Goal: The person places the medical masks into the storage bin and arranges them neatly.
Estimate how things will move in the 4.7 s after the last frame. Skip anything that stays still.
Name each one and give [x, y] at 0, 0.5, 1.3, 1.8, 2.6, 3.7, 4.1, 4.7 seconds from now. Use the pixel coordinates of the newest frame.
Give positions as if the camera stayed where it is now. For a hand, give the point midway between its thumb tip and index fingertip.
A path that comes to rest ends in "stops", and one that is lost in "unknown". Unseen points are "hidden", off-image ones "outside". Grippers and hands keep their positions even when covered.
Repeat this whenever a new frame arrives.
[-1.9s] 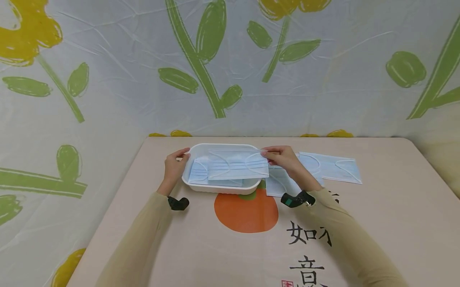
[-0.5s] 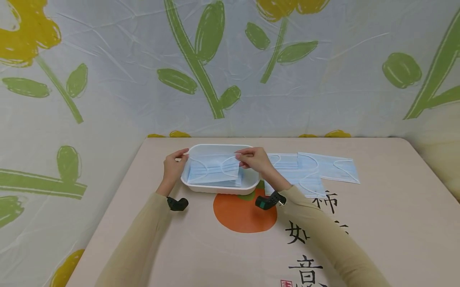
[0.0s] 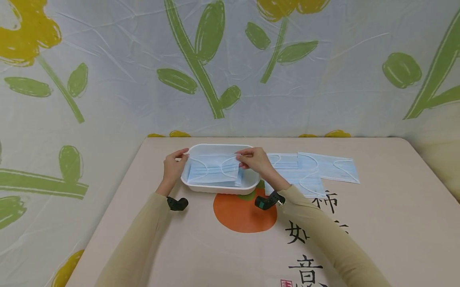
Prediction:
right hand: [244, 155] [243, 156] [244, 158] [249, 157] [267, 155] [294, 163] [305, 166] [322, 169]

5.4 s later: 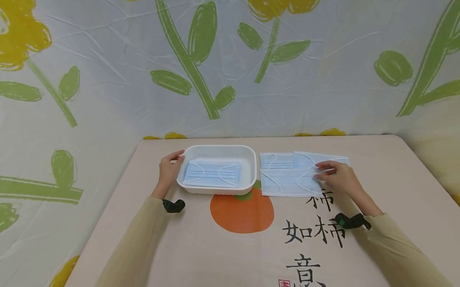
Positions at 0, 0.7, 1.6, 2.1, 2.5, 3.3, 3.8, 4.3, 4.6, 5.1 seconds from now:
light blue medical mask: [290, 183] [290, 183] [290, 183] [290, 183] [290, 182] [293, 182] [295, 178] [298, 175] [302, 173] [297, 168]
right hand: [323, 171] [320, 172] [319, 174] [318, 173] [320, 173] [325, 174] [332, 170] [337, 168] [341, 166] [337, 159]

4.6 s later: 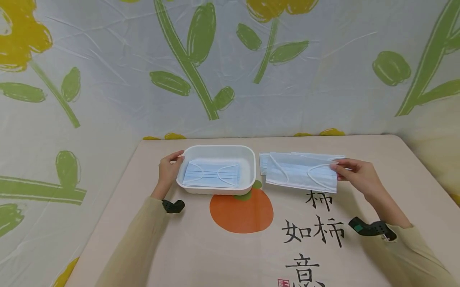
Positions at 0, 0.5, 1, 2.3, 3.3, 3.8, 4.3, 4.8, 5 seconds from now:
light blue medical mask: [300, 173] [296, 168] [277, 168] [231, 169] [213, 169] [211, 171] stops
right hand: [339, 166] [336, 159] [314, 158] [266, 159] [246, 157] [242, 158] [240, 160] stops

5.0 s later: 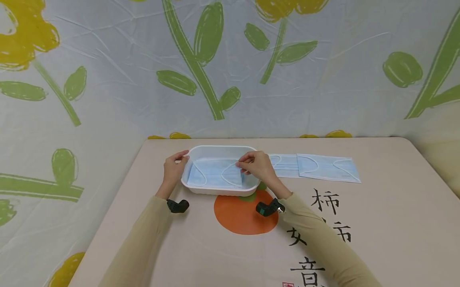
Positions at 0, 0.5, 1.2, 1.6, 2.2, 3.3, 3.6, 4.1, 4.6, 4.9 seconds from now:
right hand: [245, 164] [246, 161] [258, 156] [269, 156] [289, 159] [324, 159] [332, 159] [343, 157] [351, 155] [356, 156]

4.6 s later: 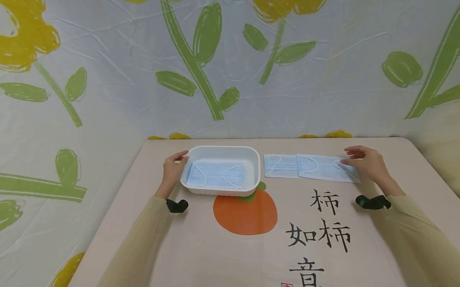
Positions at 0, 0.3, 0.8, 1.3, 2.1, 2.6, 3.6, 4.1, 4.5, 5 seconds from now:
light blue medical mask: [328, 168] [328, 168] [328, 168] [328, 168] [328, 169] [328, 170] [330, 167] [328, 167] [321, 165] [312, 166]
right hand: [351, 155] [356, 156] [357, 159] [355, 160] [356, 161] [362, 161] [365, 160] [366, 159] [361, 157] [352, 157]

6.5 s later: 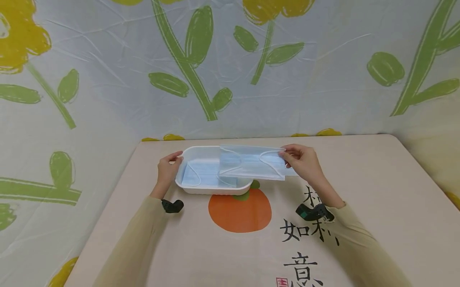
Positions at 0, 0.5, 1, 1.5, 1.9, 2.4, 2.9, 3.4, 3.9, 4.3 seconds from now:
light blue medical mask: [252, 163] [236, 165] [224, 165] [216, 169] [212, 170] [209, 172] stops
right hand: [288, 152] [271, 153] [256, 153] [246, 157] [243, 159] [239, 160] [238, 161] [239, 164] [240, 160] [246, 163]

